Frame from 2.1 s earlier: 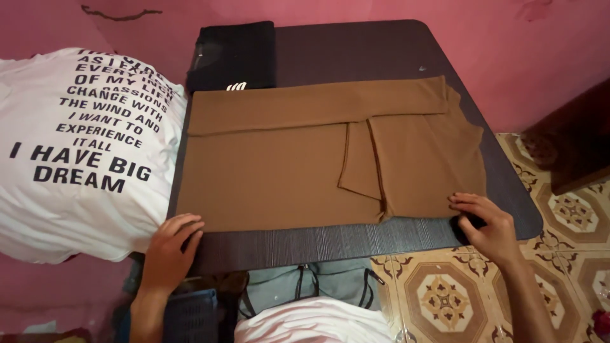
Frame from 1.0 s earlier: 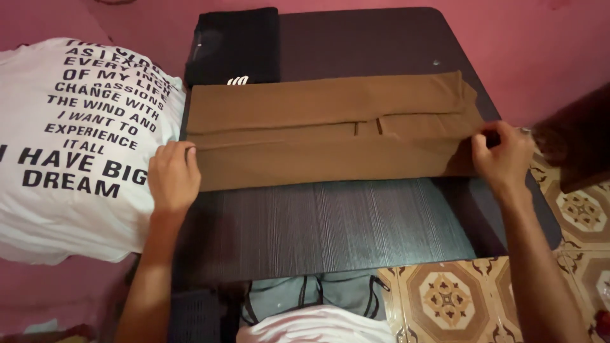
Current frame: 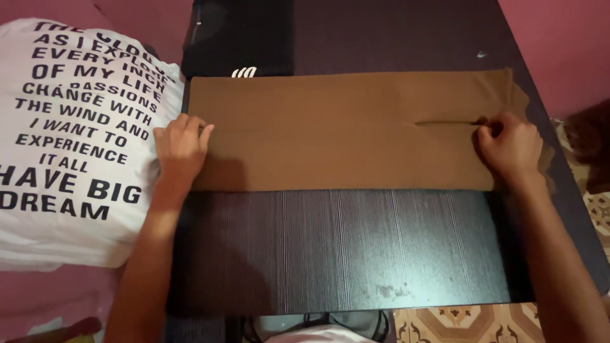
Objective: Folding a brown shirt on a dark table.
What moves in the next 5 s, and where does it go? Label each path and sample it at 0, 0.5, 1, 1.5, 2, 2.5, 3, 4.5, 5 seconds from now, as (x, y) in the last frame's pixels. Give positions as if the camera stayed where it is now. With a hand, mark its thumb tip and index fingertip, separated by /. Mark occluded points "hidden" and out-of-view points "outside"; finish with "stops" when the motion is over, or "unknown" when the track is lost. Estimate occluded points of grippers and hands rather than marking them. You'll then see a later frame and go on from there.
left hand: (209, 126)/(202, 128) (225, 125)/(220, 119) (344, 166)/(332, 129) (318, 173)/(303, 133) (239, 179)/(209, 147) (259, 167)/(226, 132) (374, 145)/(363, 109) (254, 137)/(224, 111) (380, 145)/(364, 104)
right hand: (485, 129)/(493, 126) (474, 125)/(483, 111) (383, 154)/(391, 126) (412, 160)/(427, 121) (458, 159)/(478, 126) (466, 148)/(487, 119) (368, 138)/(381, 103) (466, 118)/(495, 99) (370, 122)/(389, 95)

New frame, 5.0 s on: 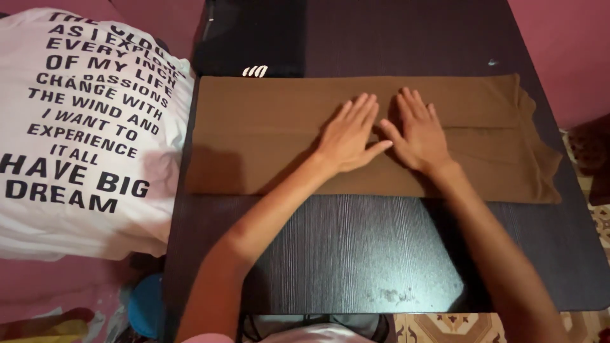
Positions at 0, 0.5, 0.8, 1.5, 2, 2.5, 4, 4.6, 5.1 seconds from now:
brown shirt: (364, 136) (364, 137) (362, 138) (365, 142) (367, 144) (378, 165) (369, 166) (367, 165) (368, 139)
left hand: (389, 146)/(375, 105) (357, 144)/(337, 100) (316, 139)/(292, 99) (313, 149)/(310, 119) (324, 157)/(334, 145) (353, 182)/(352, 166) (354, 157)/(344, 139) (360, 177)/(345, 142) (363, 144)/(349, 110)
right hand: (380, 122)/(400, 96) (397, 120)/(419, 95) (439, 120)/(459, 100) (448, 123)/(465, 108) (393, 146)/(414, 118) (410, 137)/(421, 101) (377, 116)/(387, 103) (376, 162)/(379, 136) (378, 129)/(382, 106)

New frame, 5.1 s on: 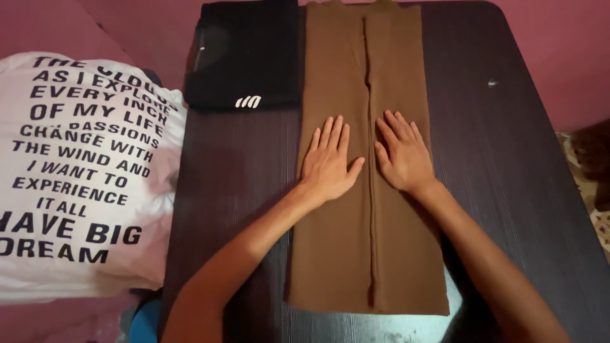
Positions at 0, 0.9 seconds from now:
brown shirt: (367, 155) (366, 136)
left hand: (361, 161)/(345, 126) (362, 148)/(355, 144)
right hand: (376, 144)/(380, 120) (372, 139)/(370, 130)

